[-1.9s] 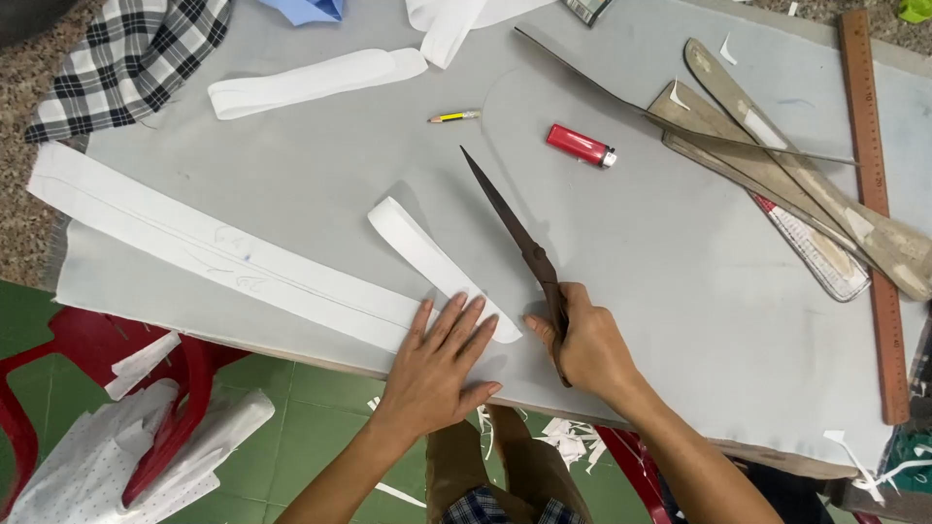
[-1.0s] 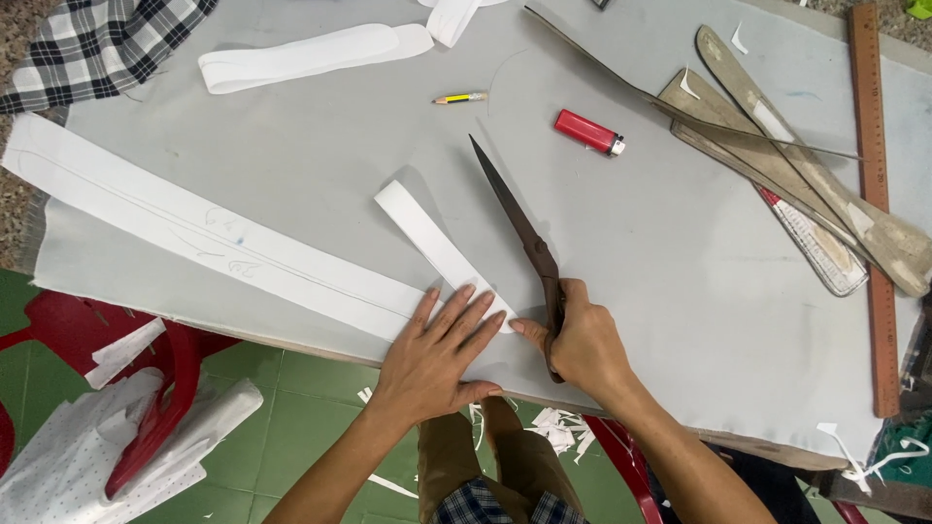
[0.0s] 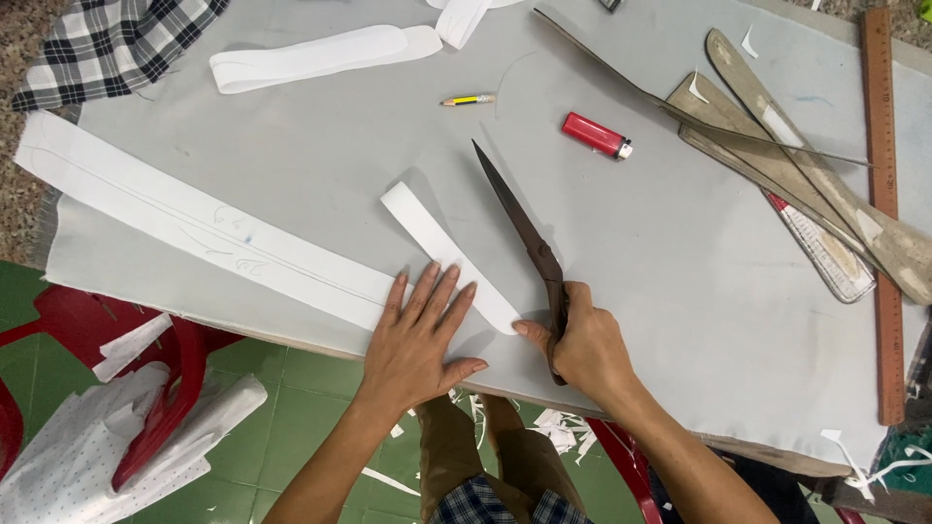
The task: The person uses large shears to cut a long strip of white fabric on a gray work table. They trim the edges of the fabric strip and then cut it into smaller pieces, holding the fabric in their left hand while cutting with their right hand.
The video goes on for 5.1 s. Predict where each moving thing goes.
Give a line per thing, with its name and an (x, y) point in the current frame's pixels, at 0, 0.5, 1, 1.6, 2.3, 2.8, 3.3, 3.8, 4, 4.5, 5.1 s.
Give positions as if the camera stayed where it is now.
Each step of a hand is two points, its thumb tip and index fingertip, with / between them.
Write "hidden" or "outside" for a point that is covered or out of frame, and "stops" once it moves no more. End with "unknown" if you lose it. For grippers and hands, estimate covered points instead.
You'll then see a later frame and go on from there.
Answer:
large dark metal shears: (542, 255) (543, 256) (597, 406) (588, 427) (583, 418) (584, 417) (588, 414) (591, 411) (590, 409) (589, 403) (594, 384)
left hand: (493, 365)/(476, 286) (519, 393)/(505, 318) stops
right hand: (519, 324)/(563, 303) (519, 326)/(563, 298) (607, 481)/(589, 426) (603, 492)/(589, 477) (588, 483)/(578, 454) (587, 483)/(584, 450) (600, 483)/(592, 435) (600, 481)/(597, 437) (602, 478)/(597, 416) (601, 471)/(593, 423) (600, 456)/(608, 455)

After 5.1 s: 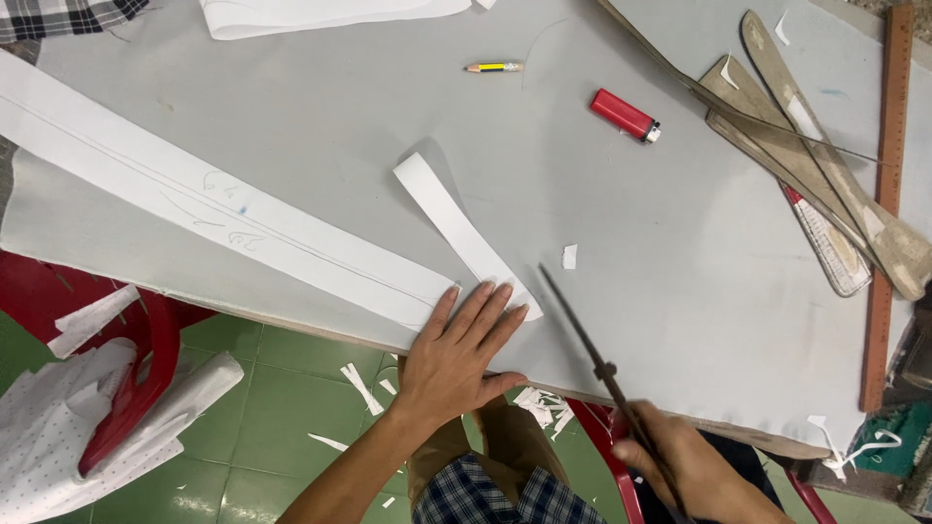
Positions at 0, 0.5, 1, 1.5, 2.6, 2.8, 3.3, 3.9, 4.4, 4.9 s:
large dark metal shears: (604, 371) (555, 240) (553, 242) (555, 243) (586, 343) (605, 413) (589, 419) (584, 410) stops
right hand: (612, 443)/(615, 441) (535, 313)/(572, 291) (530, 316)/(573, 291) (531, 317)/(573, 292) (589, 420)/(587, 402) (615, 492)/(610, 446) (612, 494)/(594, 476) (589, 479)/(585, 463) stops

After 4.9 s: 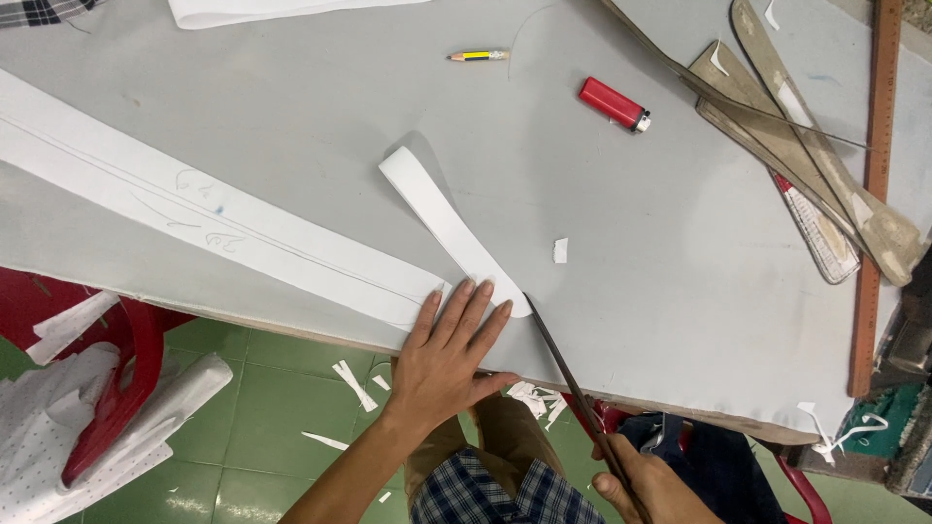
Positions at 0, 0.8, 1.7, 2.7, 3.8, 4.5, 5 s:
large dark metal shears: (580, 399) (584, 393) (586, 385) (585, 376) (579, 369) (580, 408) (580, 405)
right hand: (591, 474)/(585, 461) (591, 463)/(584, 425) (601, 451)/(589, 404) (595, 442)/(584, 408) (596, 435)/(609, 440) (594, 479)/(583, 464) (582, 471)/(582, 465)

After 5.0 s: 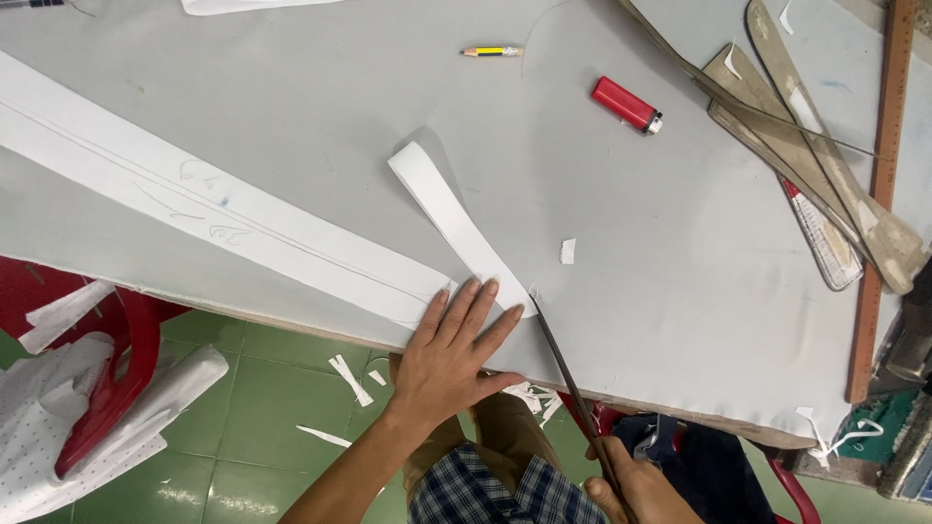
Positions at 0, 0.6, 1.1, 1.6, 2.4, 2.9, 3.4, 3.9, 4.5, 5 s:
large dark metal shears: (581, 406) (591, 399) (657, 268) (653, 244) (685, 217) (594, 188) (644, 193) (678, 263) (724, 346) (696, 383)
short folded white fabric strip: (459, 230) (460, 231) (506, 251) (418, 3) outside stops
long white fabric strip with pencil marks: (200, 201) (200, 201) (200, 201) (200, 201) (200, 201) (228, 203) (428, 253) (428, 253) (428, 253) (464, 277)
left hand: (531, 375)/(521, 303) (532, 389)/(523, 304) (485, 184)/(462, 201) (404, 108)/(354, 27) (598, 434)/(623, 382) (431, 270)/(415, 250) (691, 396)/(676, 347) (662, 363)/(610, 324) (776, 497)/(731, 437) (619, 380)/(626, 371)
right hand: (583, 472)/(582, 465) (596, 467)/(587, 437) (620, 324)/(643, 325) (617, 298)/(639, 300) (647, 279)/(667, 276) (559, 272)/(584, 250) (647, 260)/(649, 260) (704, 324)/(704, 321) (773, 384)/(760, 381) (744, 437)/(722, 425)

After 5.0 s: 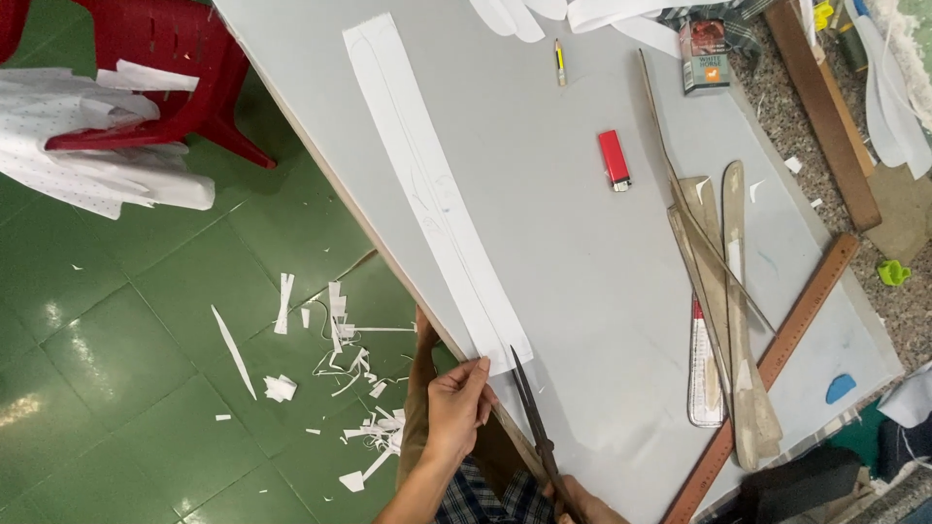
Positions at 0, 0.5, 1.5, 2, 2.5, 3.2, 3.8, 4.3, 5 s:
large dark metal shears: (545, 444) (523, 417) (533, 414) (541, 410) (523, 378) (522, 380) (497, 342) (497, 338) (475, 299)
left hand: (484, 363)/(494, 365) (490, 359)/(498, 372) (491, 360)/(499, 371) (490, 361)/(499, 375) (459, 293)/(442, 252) (461, 289)/(443, 241) (460, 290)/(438, 243) (460, 289)/(439, 243) (418, 198)/(398, 150)
right hand: (551, 509)/(541, 495) (544, 446)/(514, 460) (535, 465)/(534, 468) (549, 460)/(546, 467) (529, 432)/(529, 414) (526, 431)/(531, 438) (498, 393)/(501, 401) (498, 384)/(504, 402) (474, 341)/(480, 361)

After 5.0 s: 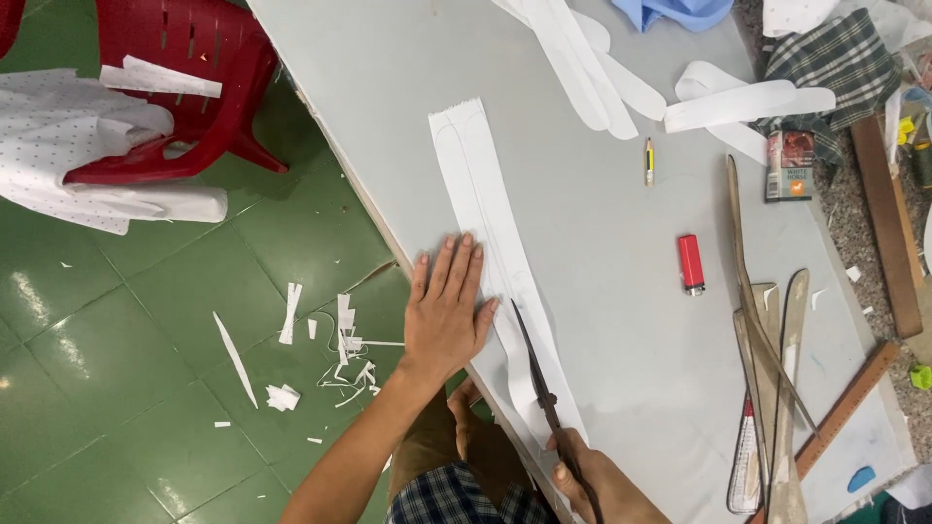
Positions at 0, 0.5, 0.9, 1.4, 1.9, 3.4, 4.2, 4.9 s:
large dark metal shears: (546, 400) (549, 398) (537, 362) (525, 334) (523, 331) (507, 287) (493, 243) (502, 245)
long white fabric strip with pencil marks: (504, 291) (504, 286) (502, 280) (499, 278) (499, 283) (490, 261) (486, 249) (487, 242)
left hand: (498, 298)/(480, 246) (496, 296)/(480, 244) (496, 296)/(480, 245) (495, 296)/(478, 244) (467, 211)/(452, 152) (467, 203)/(449, 146) (462, 185)/(439, 118) (464, 186)/(438, 119)
right hand: (555, 460)/(547, 461) (556, 457)/(553, 461) (533, 418)/(535, 422) (528, 390)/(529, 397) (525, 385)/(518, 392) (502, 335)/(513, 355) (483, 291)/(493, 307) (497, 289)/(508, 311)

